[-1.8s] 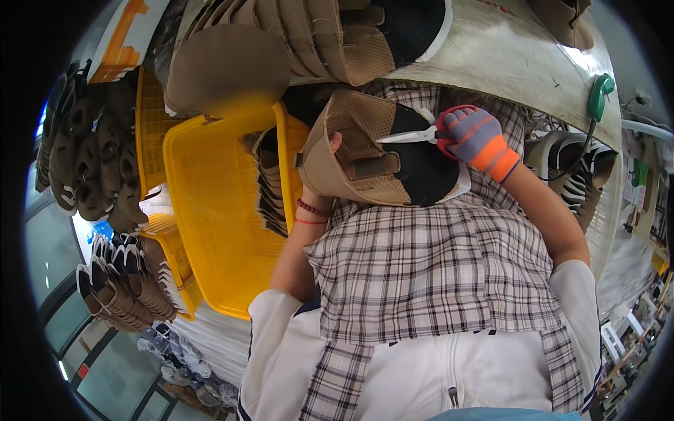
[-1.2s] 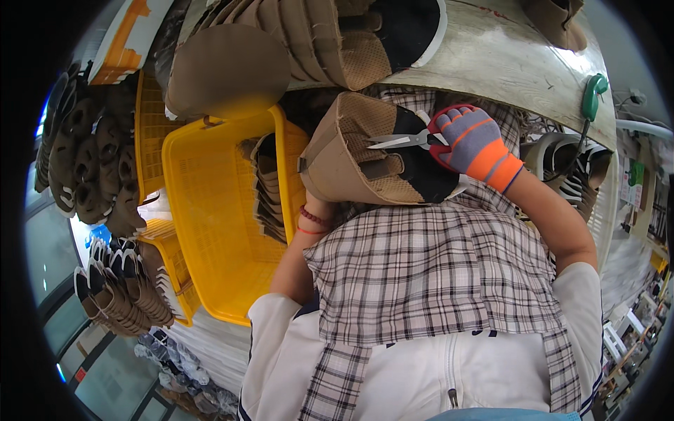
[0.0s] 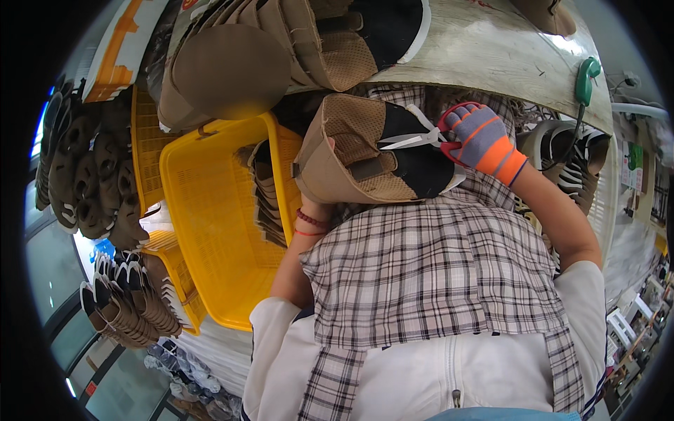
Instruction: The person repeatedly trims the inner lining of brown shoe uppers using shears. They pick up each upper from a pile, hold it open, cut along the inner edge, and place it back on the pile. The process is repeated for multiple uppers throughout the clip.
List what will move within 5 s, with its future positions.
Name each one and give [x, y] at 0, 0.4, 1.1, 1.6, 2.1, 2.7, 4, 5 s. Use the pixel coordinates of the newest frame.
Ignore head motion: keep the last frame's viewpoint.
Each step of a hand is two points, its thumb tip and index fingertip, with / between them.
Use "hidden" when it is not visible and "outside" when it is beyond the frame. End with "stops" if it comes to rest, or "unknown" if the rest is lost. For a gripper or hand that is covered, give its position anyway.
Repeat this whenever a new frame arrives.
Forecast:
red-handled shears: [432, 137] [429, 135] [431, 137] [432, 156] [413, 174] [417, 169] [390, 163] [388, 142]
left hand: [329, 144]/[334, 133] [329, 138]/[335, 129] [330, 138]/[335, 129] [323, 170]/[327, 159] [335, 190]/[331, 172] [335, 188]/[328, 173] [334, 188]/[336, 175] [303, 142]/[314, 142]
right hand: [448, 144]/[450, 126] [445, 143]/[448, 124] [446, 143]/[449, 124] [448, 168]/[449, 150] [436, 180]/[436, 159] [436, 176]/[437, 156] [406, 178]/[415, 152] [397, 158]/[423, 166]

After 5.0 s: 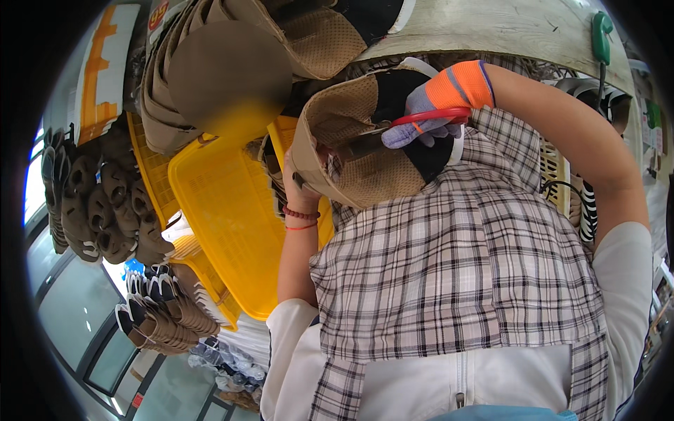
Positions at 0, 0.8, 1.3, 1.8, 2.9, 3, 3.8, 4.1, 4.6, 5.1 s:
red-handled shears: [392, 124] [408, 145] [458, 116] [517, 11] [446, 32] [451, 32] [423, 119] [433, 116] [429, 112] [439, 112]
brown shoe upper with black toe lining: [369, 137] [368, 133] [366, 129] [422, 28] [364, 14] [367, 11] [356, 9] stops
brown shoe upper with black toe lining: hidden hidden hidden hidden outside outside [390, 162] [372, 135] [377, 130] [380, 131]
left hand: [301, 137]/[313, 134] [311, 133]/[316, 128] [313, 129]/[318, 115] outside outside outside [329, 205]/[333, 187] [304, 167]/[298, 149] [337, 128]/[338, 115] [333, 131]/[339, 120]
right hand: [404, 141]/[435, 145] [409, 171]/[447, 146] [470, 145]/[464, 149] [432, 37]/outside [435, 45]/[398, 38] [439, 46]/[404, 38] [436, 133]/[439, 111] [447, 128]/[449, 105] [444, 120]/[447, 94] [454, 121]/[456, 97]

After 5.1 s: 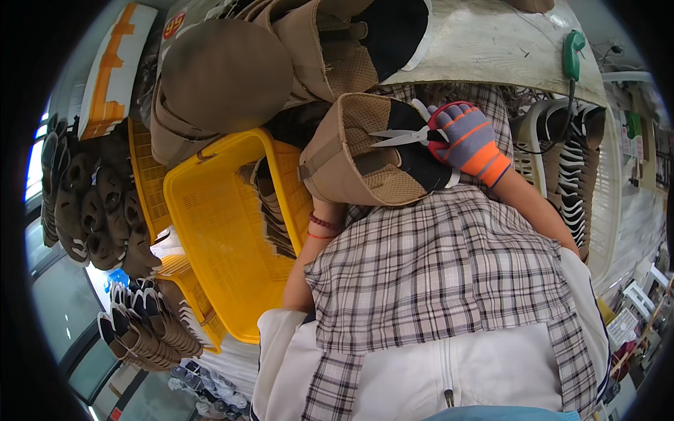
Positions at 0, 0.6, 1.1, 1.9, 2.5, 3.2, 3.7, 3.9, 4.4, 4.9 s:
red-handled shears: [422, 135] [429, 137] [426, 135] [434, 135] [437, 120] [419, 174] [429, 157] [415, 168] [421, 169] [426, 177]
left hand: [330, 149]/[334, 141] [335, 145]/[337, 133] [335, 148]/[335, 138] [342, 152]/[336, 141] [327, 155]/[326, 145] [340, 199]/[331, 188] [340, 199]/[333, 187] [341, 198]/[334, 185] stops
right hand: [435, 142]/[437, 121] [439, 144]/[444, 124] [438, 144]/[443, 128] [442, 148]/[448, 130] [446, 131]/[451, 112] [444, 175]/[438, 156] [445, 165]/[446, 143] [434, 171]/[433, 148] [440, 168]/[439, 146] [443, 180]/[446, 162]

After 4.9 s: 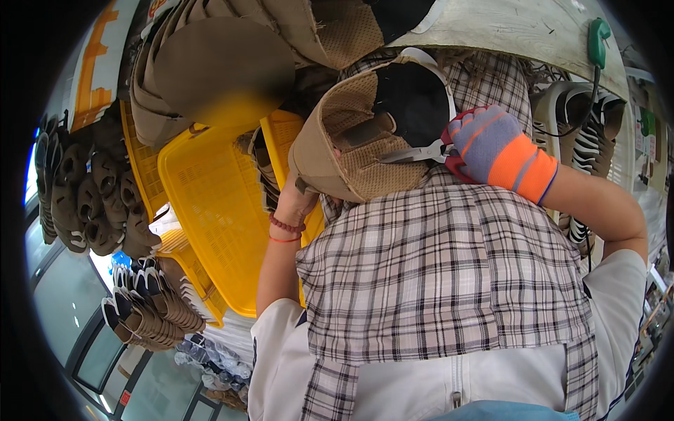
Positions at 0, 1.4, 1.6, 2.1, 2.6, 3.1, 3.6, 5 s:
red-handled shears: [436, 152] [386, 141] [396, 130] [392, 134] [390, 137] [396, 118] [392, 115] [537, 101]
brown shoe upper with black toe lining: [369, 128] [364, 126] [366, 126] [364, 126] [365, 127] [365, 130] [368, 129] [428, 69]
left hand: [341, 172]/[336, 154] [334, 173]/[334, 157] [338, 172]/[342, 156] [339, 171]/[341, 153] [339, 173]/[341, 154] [316, 135]/[316, 121] [305, 122]/[309, 111] [251, 61]/[264, 24]
right hand: [454, 155]/[459, 136] [417, 135]/[413, 117] [425, 133]/[428, 114] [413, 166]/[420, 116] [407, 170]/[424, 128] [412, 135]/[441, 138] [399, 129]/[437, 139] [439, 116]/[450, 57]

